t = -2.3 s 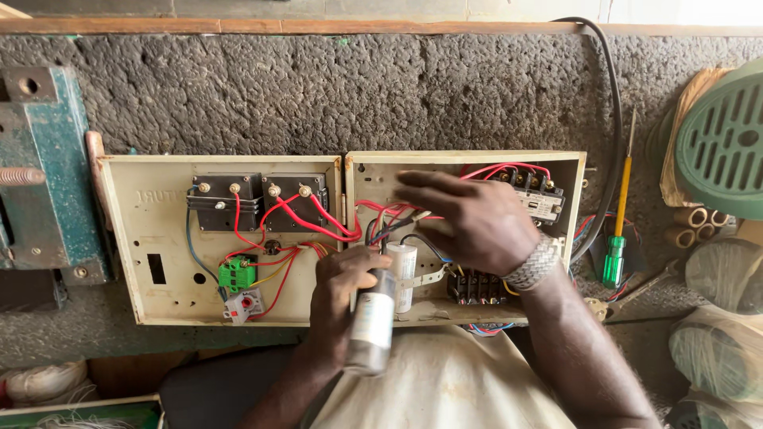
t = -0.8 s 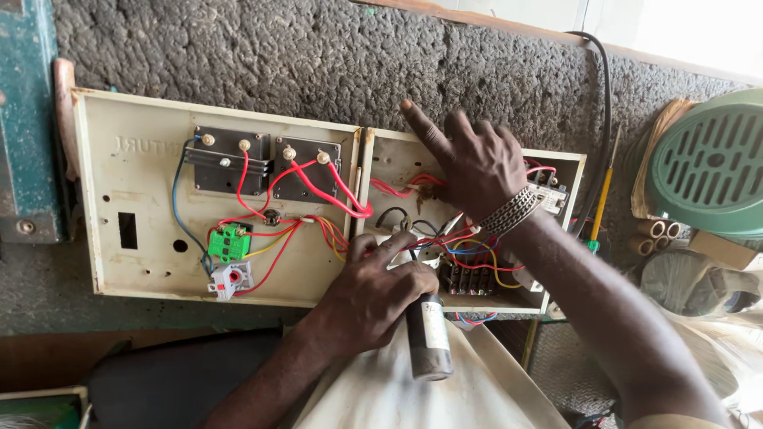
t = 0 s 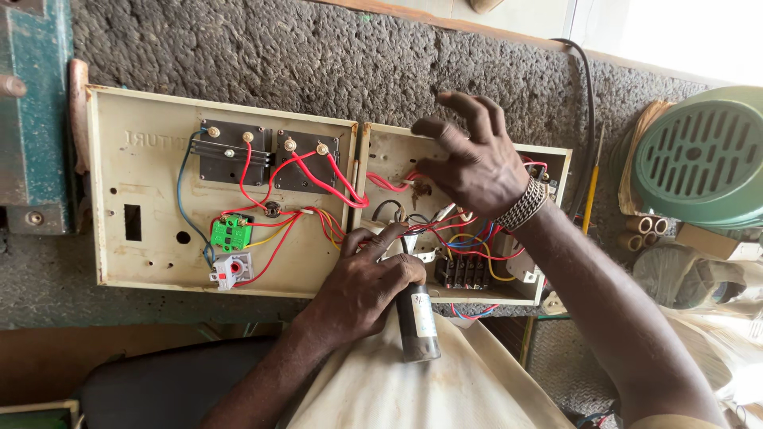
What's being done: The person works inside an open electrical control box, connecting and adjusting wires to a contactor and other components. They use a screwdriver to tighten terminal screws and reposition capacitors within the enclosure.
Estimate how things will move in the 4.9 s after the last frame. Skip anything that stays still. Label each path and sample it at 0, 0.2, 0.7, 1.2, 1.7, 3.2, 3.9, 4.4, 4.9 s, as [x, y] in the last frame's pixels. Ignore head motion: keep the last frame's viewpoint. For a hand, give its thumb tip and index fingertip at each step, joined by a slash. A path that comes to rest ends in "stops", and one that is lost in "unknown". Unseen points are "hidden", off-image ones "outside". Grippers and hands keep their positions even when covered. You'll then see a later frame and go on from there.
black cylindrical capacitor: [416, 317] [420, 315] [417, 312] [419, 310] [421, 312] [439, 211] [428, 201] [432, 232] [424, 236]
left hand: [397, 284]/[417, 274] [402, 285]/[419, 276] [400, 289]/[418, 275] [402, 289]/[415, 276] [402, 287]/[418, 279] [431, 188]/[446, 193] [401, 271]/[410, 253] [396, 253]/[424, 192] [402, 256]/[445, 191]
right hand: [423, 176]/[416, 162] [424, 154]/[396, 133] [422, 147]/[392, 138] [426, 146]/[392, 136] [419, 172]/[414, 166] [498, 304]/[497, 299] [447, 221]/[450, 205] [438, 216]/[444, 205] [435, 225]/[441, 211]

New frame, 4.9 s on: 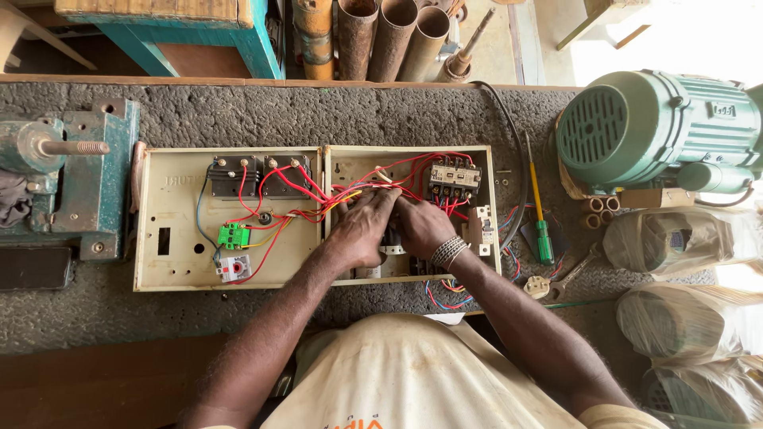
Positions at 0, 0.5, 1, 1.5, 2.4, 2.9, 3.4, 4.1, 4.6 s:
left hand: [373, 252]/[393, 187] [392, 257]/[403, 187] [388, 270]/[406, 185] [366, 223]/[390, 203] [350, 245]/[335, 214] [340, 240]/[333, 230] [340, 240]/[333, 230] [382, 234]/[374, 220] [394, 255]/[402, 221]
right hand: [395, 221]/[398, 209] [403, 231]/[402, 215] [418, 217]/[414, 211] [496, 235]/[500, 232] [490, 230]/[492, 229] [473, 236]/[481, 232] [473, 239]/[479, 233] [468, 244]/[469, 228] [465, 255]/[457, 243]

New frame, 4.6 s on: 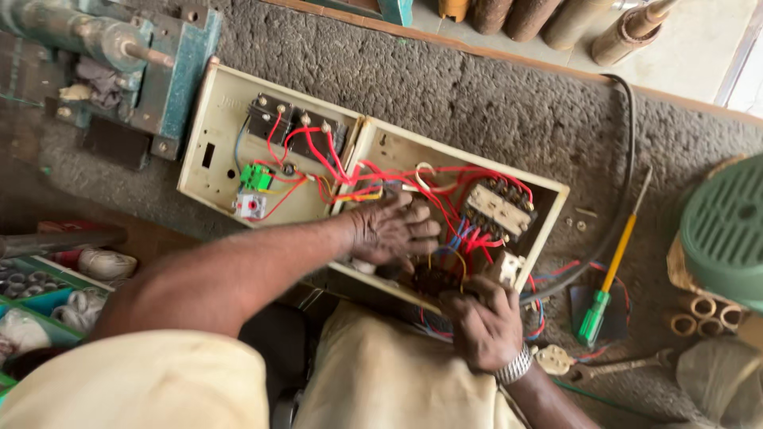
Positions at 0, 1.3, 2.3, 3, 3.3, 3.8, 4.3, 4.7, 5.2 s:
left hand: [407, 270]/[428, 237] [411, 267]/[433, 245] [405, 257]/[404, 240] [400, 254]/[399, 241] [401, 232]/[414, 236] [416, 239]/[423, 235] [447, 275]/[445, 255] [482, 237]/[482, 193] [485, 229]/[477, 193]
right hand: [460, 310]/[449, 296] [459, 303]/[458, 295] [464, 304]/[463, 303] [464, 302]/[461, 296] [465, 302]/[463, 298] [471, 303]/[467, 298] [484, 305]/[481, 305] [558, 298]/[563, 299] [547, 272]/[548, 273]

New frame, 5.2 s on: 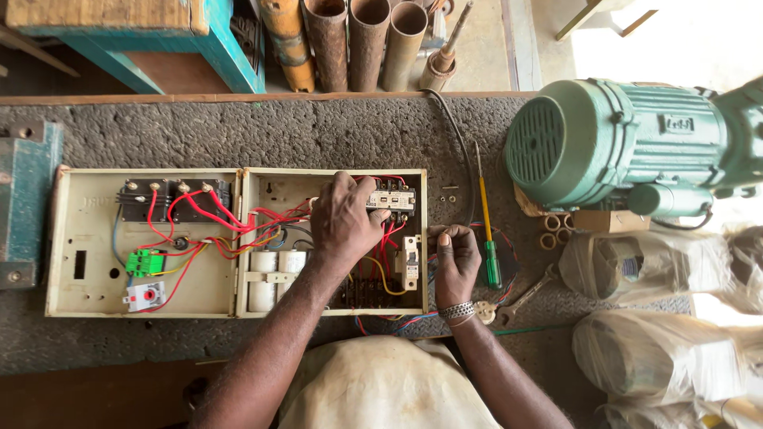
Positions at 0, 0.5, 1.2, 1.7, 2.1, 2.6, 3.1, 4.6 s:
left hand: [385, 217]/[368, 189] [384, 220]/[369, 189] [389, 241]/[379, 224] [389, 285]/[385, 258] [387, 273]/[398, 248] [398, 294]/[380, 279] [374, 270]/[368, 277] [397, 272]/[405, 267]
right hand: [443, 234]/[444, 235] [467, 229]/[468, 225] [454, 212]/[456, 205] [449, 217]/[449, 211] [448, 215]/[449, 210] [448, 215]/[447, 210] [446, 215]/[447, 210] [461, 192]/[460, 183]

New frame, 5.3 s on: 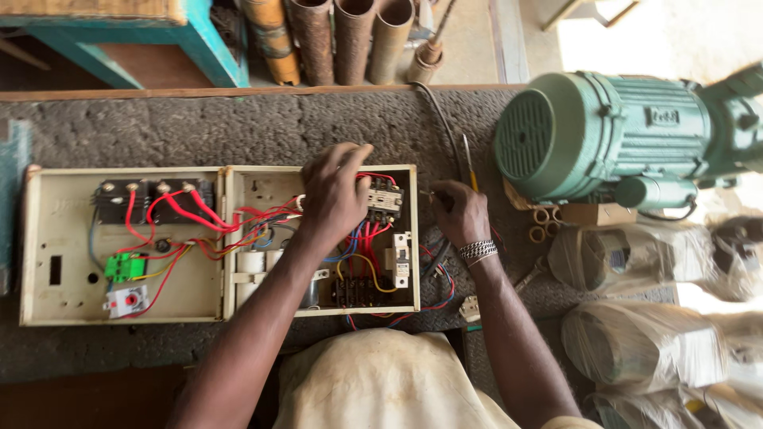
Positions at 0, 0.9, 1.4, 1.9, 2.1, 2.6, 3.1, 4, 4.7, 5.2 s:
left hand: [366, 178]/[370, 153] [384, 173]/[378, 173] [383, 172]/[376, 171] [379, 169]/[372, 167] [377, 166]/[370, 166] [379, 165]/[371, 166] [382, 171]/[371, 159] [399, 229]/[383, 185] [396, 233]/[369, 178] [381, 230]/[369, 179]
right hand: [433, 197]/[435, 188] [419, 221]/[414, 211] [406, 225]/[400, 204] [410, 209]/[400, 197] [420, 199]/[405, 201] [425, 196]/[407, 202] [430, 189]/[411, 190] [431, 186]/[408, 184] [429, 187]/[409, 182] [431, 186]/[413, 178]

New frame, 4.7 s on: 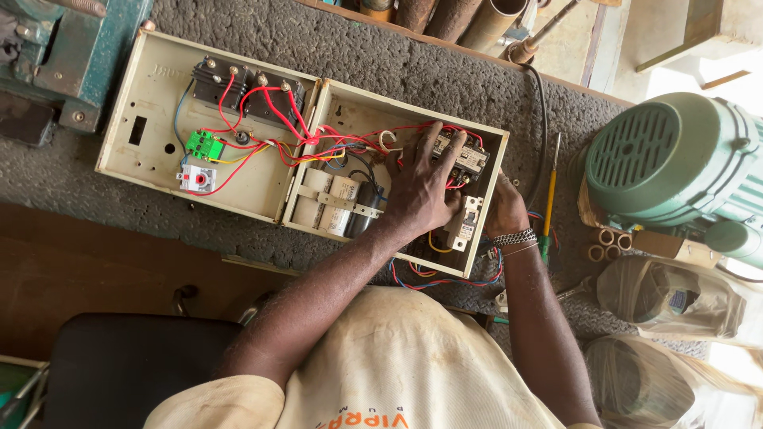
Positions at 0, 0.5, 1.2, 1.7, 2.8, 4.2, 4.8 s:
cream metal control box with hinged lid: [304, 155] [303, 155] [306, 155] [307, 155] [308, 155] [278, 162] [275, 152]
black and grey contactor: [460, 155] [461, 155] [460, 156] [457, 152] [459, 151] [430, 152] [430, 152]
left hand: [460, 200]/[459, 132] [443, 195]/[458, 135] [434, 187]/[455, 131] [436, 181]/[446, 128] [440, 170]/[444, 124] [516, 165]/[517, 169] [509, 172]/[506, 168]
right hand: [498, 170]/[477, 160] [499, 170]/[480, 160] [504, 167]/[474, 161] [504, 170]/[476, 171] [478, 180]/[471, 156] [448, 190]/[460, 162] [431, 190]/[438, 177]

